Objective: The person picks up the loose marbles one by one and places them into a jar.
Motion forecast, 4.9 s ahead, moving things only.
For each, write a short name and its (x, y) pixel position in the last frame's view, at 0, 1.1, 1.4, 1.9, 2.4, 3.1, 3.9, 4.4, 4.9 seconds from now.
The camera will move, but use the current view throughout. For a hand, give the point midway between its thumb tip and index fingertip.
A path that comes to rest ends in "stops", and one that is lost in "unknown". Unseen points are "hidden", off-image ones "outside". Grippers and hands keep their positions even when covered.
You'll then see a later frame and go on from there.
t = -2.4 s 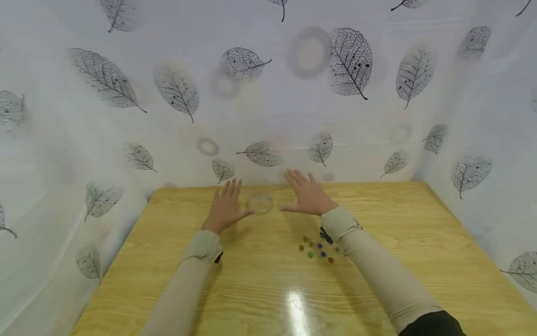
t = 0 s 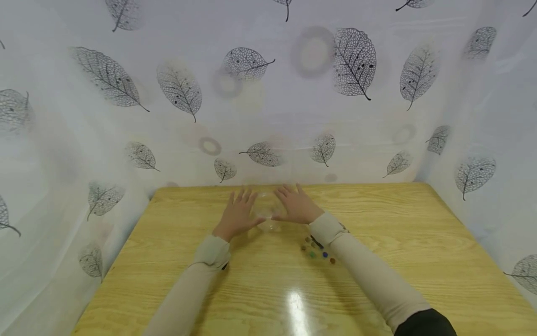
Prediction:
clear round jar: (266, 213) (272, 236) (275, 240) (269, 241) stops
left hand: (261, 205) (266, 233) (267, 237) (266, 238) stops
right hand: (272, 204) (280, 232) (281, 235) (275, 239) (289, 233) (335, 221) (351, 245) (352, 251) (351, 254)

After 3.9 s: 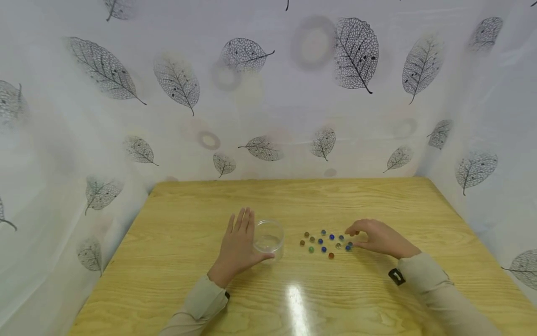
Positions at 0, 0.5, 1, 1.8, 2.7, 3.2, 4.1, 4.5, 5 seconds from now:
blue glass marble: (350, 244) (350, 244) (351, 244) (355, 243) (358, 237) (361, 224) (335, 218) (316, 218) (299, 222)
right hand: (350, 241) (351, 247) (350, 250) (352, 246) (356, 241) (360, 227) (334, 219) (316, 220) (298, 224)

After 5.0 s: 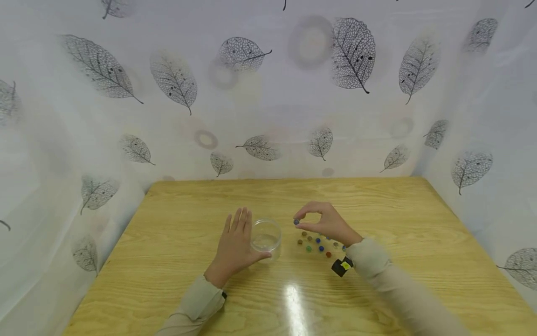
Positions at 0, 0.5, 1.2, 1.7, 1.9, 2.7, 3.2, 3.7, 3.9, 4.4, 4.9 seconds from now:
blue glass marble: (296, 221) (280, 227) (273, 233) (256, 240) stops
right hand: (295, 224) (279, 229) (272, 234) (273, 234) (275, 233) (299, 230) (322, 229) (341, 232) (344, 235) (346, 245) (345, 248)

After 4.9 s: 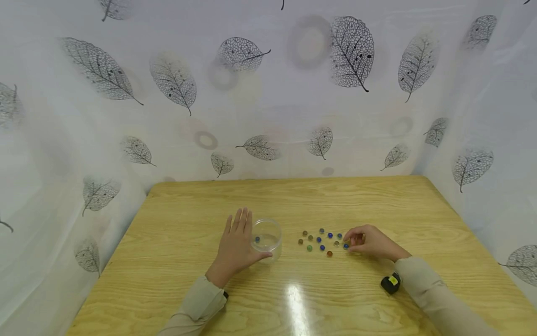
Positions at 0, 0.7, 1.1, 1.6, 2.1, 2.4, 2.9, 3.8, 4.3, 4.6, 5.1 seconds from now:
blue glass marble: (346, 246) (346, 246) (346, 246) (347, 246) (352, 236) (353, 229) (350, 219) (324, 214) (310, 214) (299, 216) (283, 223)
right hand: (345, 247) (344, 250) (345, 250) (346, 250) (350, 239) (352, 232) (348, 223) (322, 217) (307, 218) (297, 219) (281, 225)

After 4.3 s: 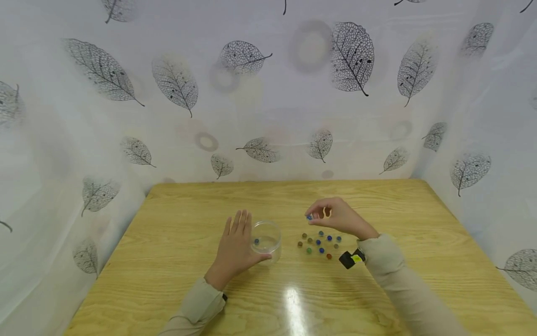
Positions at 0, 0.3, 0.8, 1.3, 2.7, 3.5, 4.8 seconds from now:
blue glass marble: (310, 217) (299, 218) (283, 225) (277, 228) hidden hidden hidden
right hand: (307, 220) (297, 221) (281, 227) (276, 232) (276, 230) (316, 220) (340, 234)

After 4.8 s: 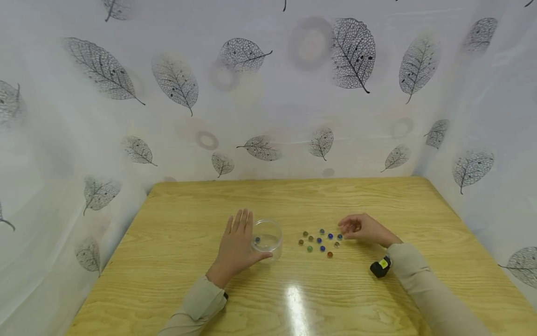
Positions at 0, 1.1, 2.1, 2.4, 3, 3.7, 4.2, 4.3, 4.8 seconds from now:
light blue glass marble: (340, 237) (339, 236) (340, 236) (340, 236) (344, 233) (348, 216) (340, 205) (336, 204) (319, 202)
right hand: (341, 232) (339, 239) (339, 239) (339, 239) (344, 235) (347, 219) (338, 208) (335, 207) (318, 204)

